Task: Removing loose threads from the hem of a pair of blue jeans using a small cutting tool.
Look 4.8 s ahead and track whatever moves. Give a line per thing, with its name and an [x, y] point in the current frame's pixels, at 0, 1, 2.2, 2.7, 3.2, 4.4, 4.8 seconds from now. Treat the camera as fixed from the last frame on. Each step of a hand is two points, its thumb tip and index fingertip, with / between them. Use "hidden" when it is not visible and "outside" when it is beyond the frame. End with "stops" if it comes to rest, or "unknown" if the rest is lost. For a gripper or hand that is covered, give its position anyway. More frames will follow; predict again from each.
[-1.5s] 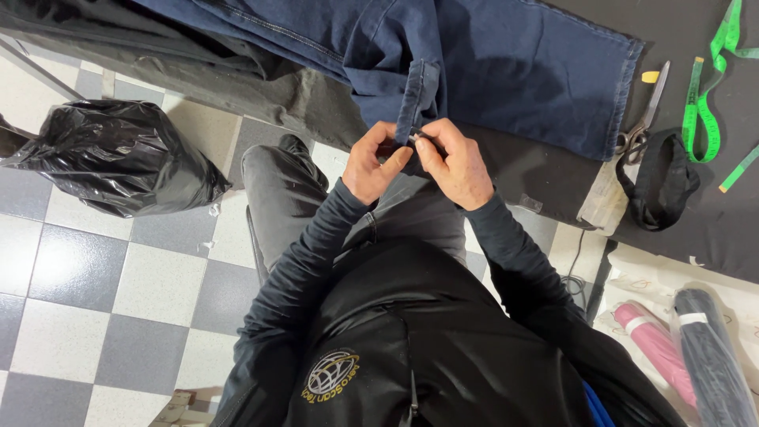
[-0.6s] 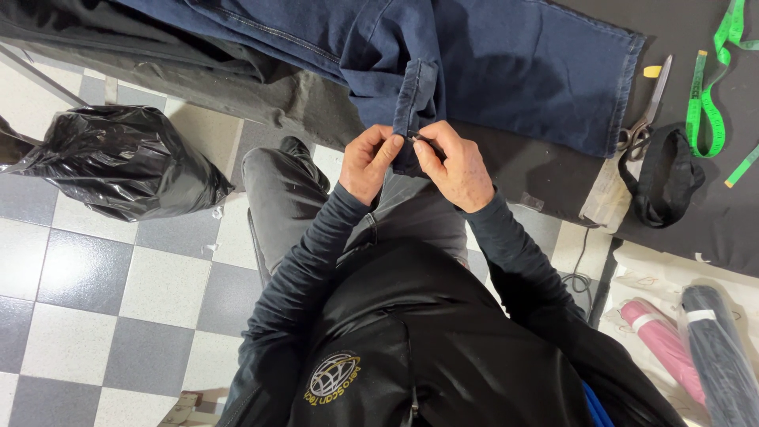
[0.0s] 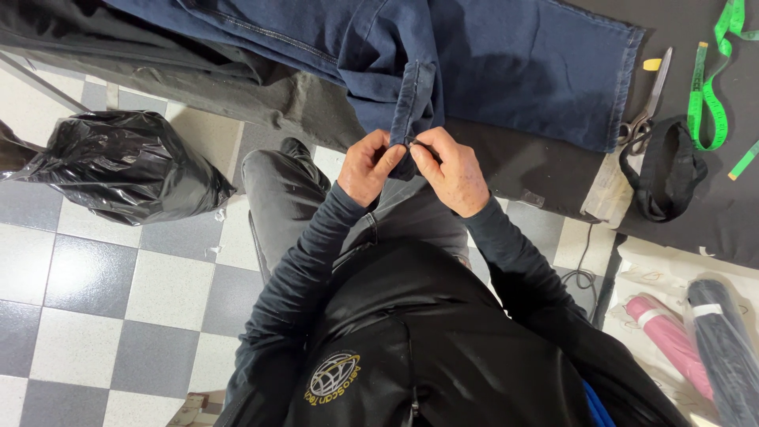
left hand: [402, 150]/[396, 153] [409, 151]/[404, 146] [407, 153]/[402, 149] [410, 150]/[405, 146] [409, 153]/[404, 151] [404, 156]/[396, 144] [404, 155]/[400, 137]

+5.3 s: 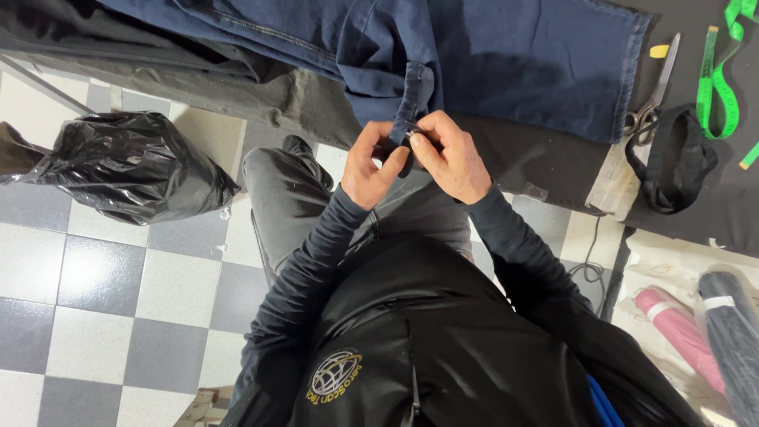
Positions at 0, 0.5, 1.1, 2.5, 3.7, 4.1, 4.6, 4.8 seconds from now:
small black thread snips: [421, 135] [425, 136] [429, 142] [424, 142] [421, 142] [440, 158] [448, 31] [438, 13]
left hand: [404, 149]/[401, 134] [399, 135]/[403, 135] [408, 143]/[409, 143] [409, 152]/[408, 147] [386, 131]/[398, 134] [403, 138]/[394, 141] [396, 165]/[390, 167] [397, 137]/[394, 142]
right hand: [414, 138]/[418, 137] [421, 140]/[425, 137] [423, 144]/[430, 140] [421, 148]/[423, 147] [412, 147]/[419, 142] [438, 163]/[438, 164] [447, 37]/[433, 40] [442, 15]/[433, 23]

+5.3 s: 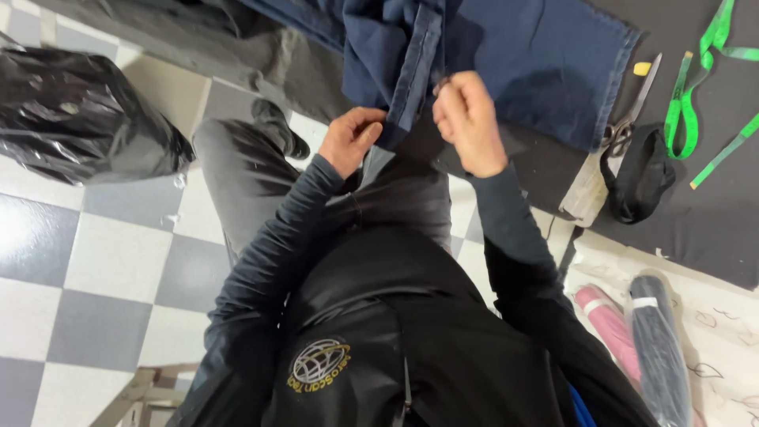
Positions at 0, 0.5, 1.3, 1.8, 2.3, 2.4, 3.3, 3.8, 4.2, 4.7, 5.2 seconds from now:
blue jeans: [413, 42] [412, 37] [421, 34] [421, 33] [422, 33] [422, 33] [425, 34] [428, 36] [426, 38] [425, 40] [429, 47]
small black thread snips: [440, 85] [414, 124] [418, 115] [416, 121] [413, 127] [415, 123] [414, 124] [421, 127] [413, 131] [419, 124] [426, 128]
left hand: [379, 126]/[385, 118] [383, 104]/[391, 105] [384, 100]/[391, 104] [385, 101]/[393, 105] [388, 103]/[395, 106] [388, 105]/[393, 101] [392, 121]/[383, 103] [395, 124]/[392, 105] [380, 124]/[390, 116] [398, 123]/[402, 123] [405, 136]/[406, 136]
right hand: [454, 83]/[449, 88] [416, 130]/[413, 130] [417, 119]/[422, 115] [415, 127]/[421, 122] [411, 132]/[418, 126] [412, 131]/[418, 125] [410, 131]/[414, 124] [419, 131]/[427, 124] [408, 137]/[415, 129] [416, 131]/[423, 126] [419, 136]/[423, 134]

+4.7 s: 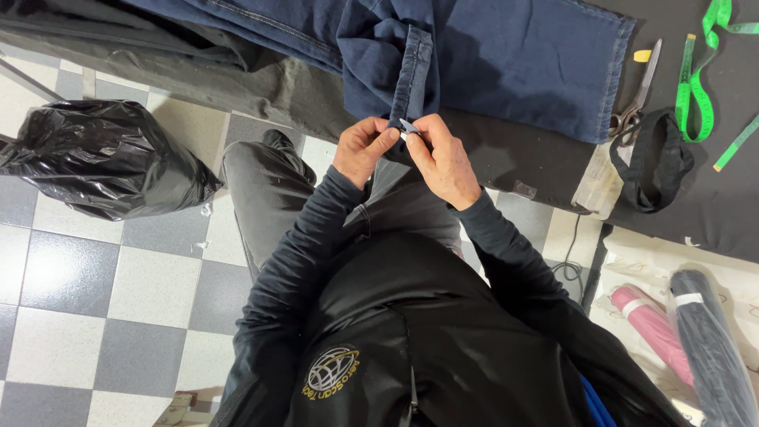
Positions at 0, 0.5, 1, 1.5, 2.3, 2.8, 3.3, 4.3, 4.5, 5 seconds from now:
small black thread snips: [412, 130] [420, 134] [416, 129] [422, 129] [422, 125] [430, 127] [426, 129] [428, 129] [426, 134] [423, 129]
left hand: [394, 133]/[398, 133] [401, 145]/[403, 144] [400, 136]/[402, 134] [403, 129]/[404, 128] [404, 127]/[401, 131] [408, 124]/[411, 125] [408, 137]/[407, 139] [410, 143]/[404, 142] [409, 149]/[404, 148] [403, 130]/[406, 134]
right hand: [409, 138]/[416, 133] [414, 142]/[417, 140] [413, 136]/[416, 135] [418, 135]/[424, 135] [417, 131]/[421, 129] [426, 133]/[431, 132] [420, 135]/[423, 136] [423, 135]/[427, 134] [421, 140]/[422, 141] [418, 136]/[420, 136]

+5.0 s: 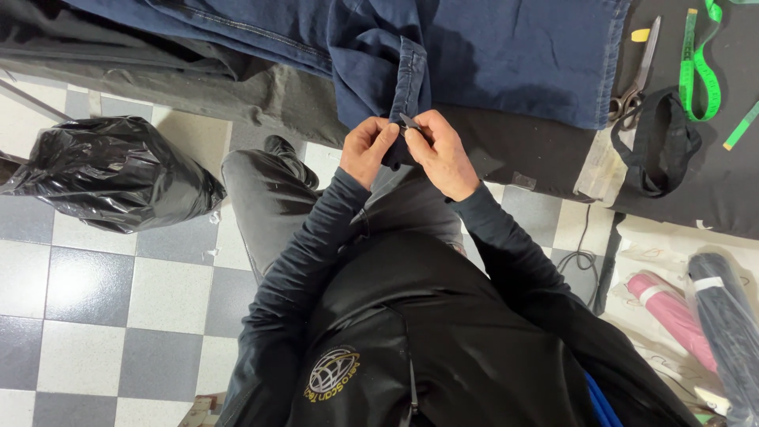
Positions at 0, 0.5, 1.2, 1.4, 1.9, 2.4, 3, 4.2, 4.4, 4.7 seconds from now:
small black thread snips: [413, 126] [415, 127] [408, 131] [407, 136] [416, 132] [420, 133] [418, 132] [412, 139] [421, 139] [416, 98]
left hand: [393, 128]/[398, 132] [397, 135]/[398, 138] [399, 143]/[386, 138] [402, 143]/[391, 132] [400, 140]/[400, 129] [388, 124]/[398, 131] [399, 137]/[401, 138] [386, 127]/[394, 127] [391, 127]/[395, 129] [401, 141]/[391, 134]
right hand: [408, 133]/[410, 133] [411, 135]/[412, 137] [404, 137]/[409, 133] [402, 143]/[408, 139] [412, 138]/[417, 134] [417, 137]/[422, 137] [414, 139]/[418, 138] [411, 142]/[417, 135] [419, 144]/[424, 140] [419, 104]/[419, 98]

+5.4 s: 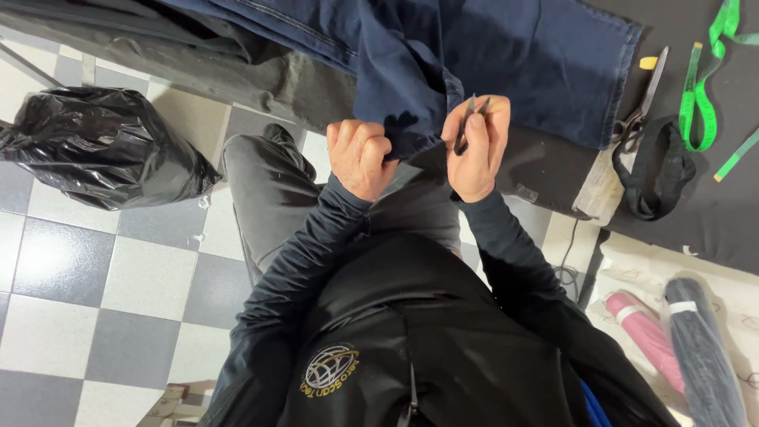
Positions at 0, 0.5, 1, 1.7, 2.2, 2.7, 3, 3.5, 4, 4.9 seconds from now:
small black thread snips: [468, 121] [472, 125] [455, 125] [432, 81] [442, 91] [432, 133] [428, 131] [429, 127] [444, 120] [428, 140]
left hand: [391, 153]/[386, 144] [392, 147]/[371, 144] [401, 157]/[401, 126] [381, 120]/[397, 126] [386, 128]/[379, 109] [395, 133]/[400, 122] [394, 131]/[395, 124] [402, 125]/[401, 115] [408, 124]/[405, 123] [406, 134]/[404, 131]
right hand: [475, 115]/[470, 111] [478, 119]/[477, 115] [458, 122]/[460, 120] [436, 85]/[434, 80] [438, 101]/[436, 94] [407, 137]/[416, 132] [408, 135]/[416, 134] [411, 130]/[423, 129] [429, 125]/[438, 123] [426, 147]/[430, 144]

